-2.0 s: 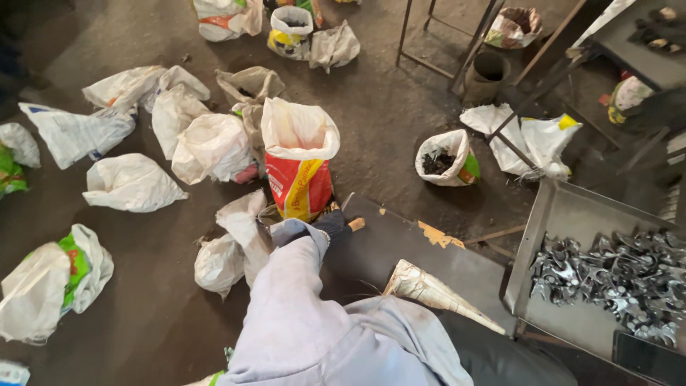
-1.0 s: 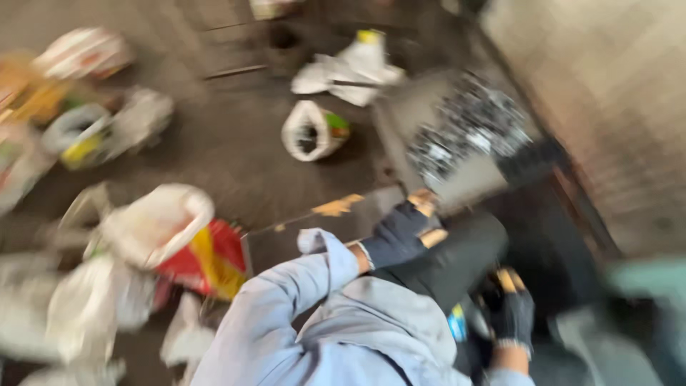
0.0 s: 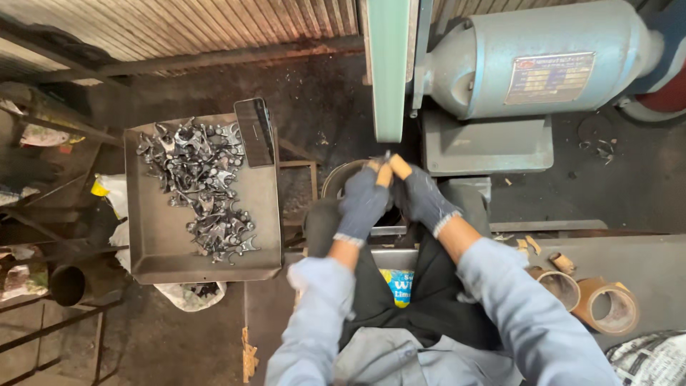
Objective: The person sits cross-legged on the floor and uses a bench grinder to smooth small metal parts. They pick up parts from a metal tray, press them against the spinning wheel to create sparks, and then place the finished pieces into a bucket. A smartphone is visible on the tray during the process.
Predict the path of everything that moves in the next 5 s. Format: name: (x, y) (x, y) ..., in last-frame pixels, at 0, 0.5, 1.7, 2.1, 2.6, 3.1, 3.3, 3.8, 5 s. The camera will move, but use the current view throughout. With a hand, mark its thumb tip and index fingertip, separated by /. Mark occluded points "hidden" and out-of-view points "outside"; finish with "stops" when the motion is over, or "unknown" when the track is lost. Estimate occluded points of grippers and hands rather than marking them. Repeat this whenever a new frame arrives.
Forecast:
forked metal part: (386, 158) (401, 140) (426, 249) (408, 258) (392, 264) hidden hidden hidden hidden
left hand: (388, 170)/(386, 174) (397, 147)/(403, 145) (421, 269)/(411, 238) (403, 268)/(406, 256) (396, 280)/(398, 261) (284, 193)/(253, 178) (247, 139)/(204, 127) (256, 92)/(229, 90) (243, 137)/(246, 142)
right hand: (395, 161)/(377, 166) (407, 145)/(402, 147) (443, 243)/(441, 226) (420, 265)/(421, 240) outside (405, 287)/(411, 262) (347, 243)/(355, 228) (354, 246)/(356, 236) (364, 248)/(362, 237)

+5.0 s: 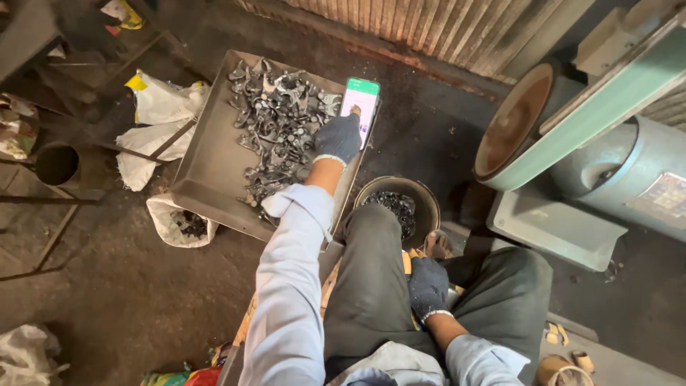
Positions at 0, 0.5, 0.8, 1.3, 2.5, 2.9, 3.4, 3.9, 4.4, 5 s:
forked metal part: hidden hidden hidden hidden (471, 253) (474, 194) (492, 200) (489, 228) (476, 193) (497, 203)
left hand: (358, 119)/(352, 124) (309, 180)/(308, 181) (321, 201)/(321, 200) (325, 211)/(322, 211) (466, 254)/(465, 262) (476, 203)/(464, 203) (487, 205)/(484, 206) (486, 239)/(480, 221) (471, 205)/(467, 201) (493, 210)/(486, 202)
right hand: (412, 266)/(412, 255) (411, 264)/(412, 256) (405, 264)/(411, 254) (408, 266)/(414, 250) (480, 257)/(474, 236) (484, 195)/(472, 191) (502, 209)/(492, 203) (501, 226)/(511, 211) (482, 195)/(471, 201) (506, 210)/(492, 201)

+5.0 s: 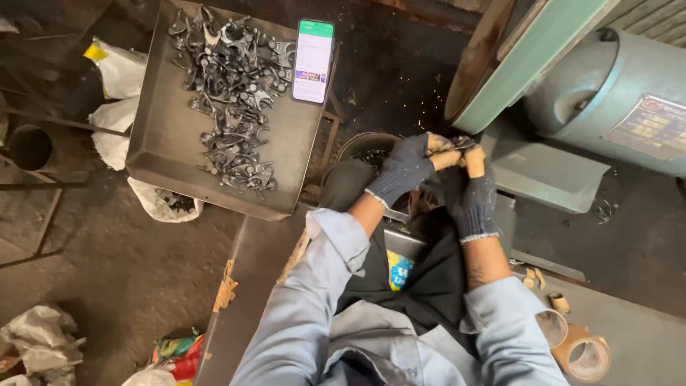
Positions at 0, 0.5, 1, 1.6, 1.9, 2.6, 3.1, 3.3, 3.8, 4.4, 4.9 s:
forked metal part: (462, 144) (445, 131) (447, 176) (439, 138) (446, 172) (451, 147) (451, 161) (454, 145) (483, 140) (415, 183) hidden
left hand: (459, 152)/(453, 144) (447, 132)/(446, 129) (444, 191)/(452, 166) (452, 152)/(460, 150) (437, 199)/(446, 164) (449, 155)/(458, 154) (446, 197)/(454, 164) (447, 177)/(450, 163) (470, 156)/(465, 170) (284, 135)/(284, 139) (284, 148)/(280, 135)
right hand: (470, 150)/(456, 142) (453, 135)/(441, 134) (447, 185)/(455, 180) (442, 146)/(436, 158) (441, 191)/(446, 175) (438, 155)/(438, 146) (450, 169)/(440, 162) (449, 157)/(441, 153) (489, 145)/(478, 145) (427, 184)/(433, 173) (382, 217)/(388, 199)

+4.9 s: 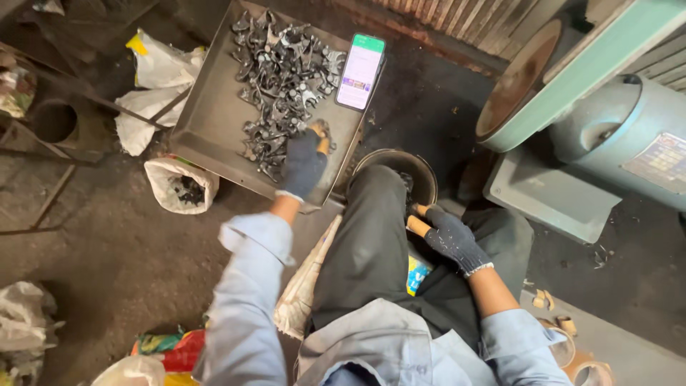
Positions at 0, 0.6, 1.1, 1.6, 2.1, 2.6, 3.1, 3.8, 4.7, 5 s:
forked metal part: (325, 134) (467, 202) (478, 156) (492, 159) (507, 163) (481, 188) (443, 207) (464, 197) (482, 173) (470, 155)
left hand: (322, 148)/(320, 135) (455, 218)/(454, 196) (478, 164)/(467, 166) (490, 162)/(490, 162) (509, 169)/(513, 164) (472, 202)/(467, 194) (360, 66)/(349, 50) (461, 210)/(455, 206) (473, 189)/(471, 181) (468, 167)/(464, 163)
right hand: (410, 222)/(415, 207) (476, 206)/(468, 197) (483, 164)/(466, 158) (499, 166)/(489, 164) (519, 168)/(514, 162) (484, 189)/(500, 177) (452, 212)/(453, 200) (470, 197)/(480, 187) (485, 176)/(475, 169) (474, 154)/(462, 163)

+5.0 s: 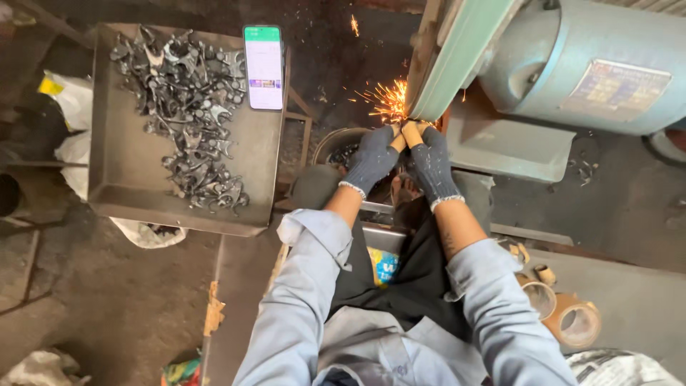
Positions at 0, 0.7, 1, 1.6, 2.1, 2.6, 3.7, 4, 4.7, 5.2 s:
forked metal part: (408, 123) (426, 128) (410, 120) (418, 158) (420, 134) (422, 163) (415, 142) (416, 126) (443, 117) hidden
left hand: (410, 136)/(406, 131) (424, 137)/(422, 127) (409, 124)/(413, 119) (414, 177)/(417, 146) (418, 139)/(428, 137) (420, 193)/(415, 152) (415, 182)/(418, 148) (400, 153)/(403, 150) (445, 130)/(443, 137) (239, 134)/(241, 129)
right hand: (409, 123)/(402, 134) (429, 129)/(420, 121) (416, 123)/(407, 127) (413, 169)/(417, 162) (410, 142)/(408, 133) (418, 178)/(411, 166) (416, 153)/(404, 147) (416, 132)/(406, 133) (463, 110)/(452, 117) (372, 192)/(380, 172)

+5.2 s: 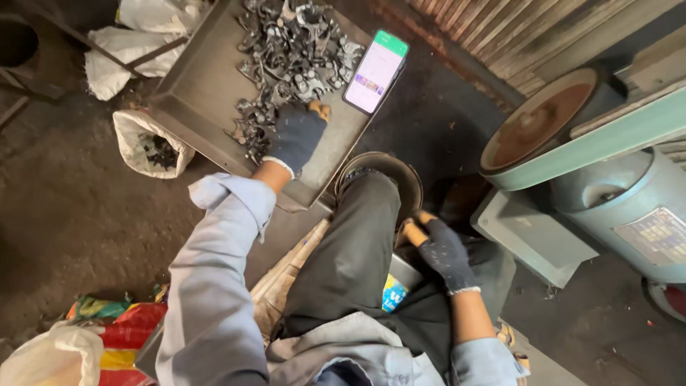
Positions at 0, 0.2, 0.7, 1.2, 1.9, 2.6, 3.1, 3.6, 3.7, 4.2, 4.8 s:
forked metal part: hidden hidden hidden (436, 220) (462, 186) (496, 199) (476, 195) (477, 189) (479, 188) (476, 186) (483, 204)
left hand: (316, 119)/(319, 116) (327, 124)/(329, 122) (329, 103)/(327, 105) (436, 233)/(431, 223) (459, 191)/(454, 184) (488, 206)/(489, 205) (463, 208)/(464, 198) (471, 201)/(465, 194) (472, 201)/(464, 194) (472, 191)/(476, 186) (474, 213)/(475, 203)
right hand: (410, 227)/(422, 213) (396, 240)/(406, 225) (394, 251)/(403, 234) (447, 221)/(434, 214) (471, 192)/(460, 186) (506, 207)/(502, 200) (474, 202)/(469, 197) (484, 191)/(472, 187) (488, 189)/(475, 181) (481, 192)/(471, 188) (471, 214)/(474, 206)

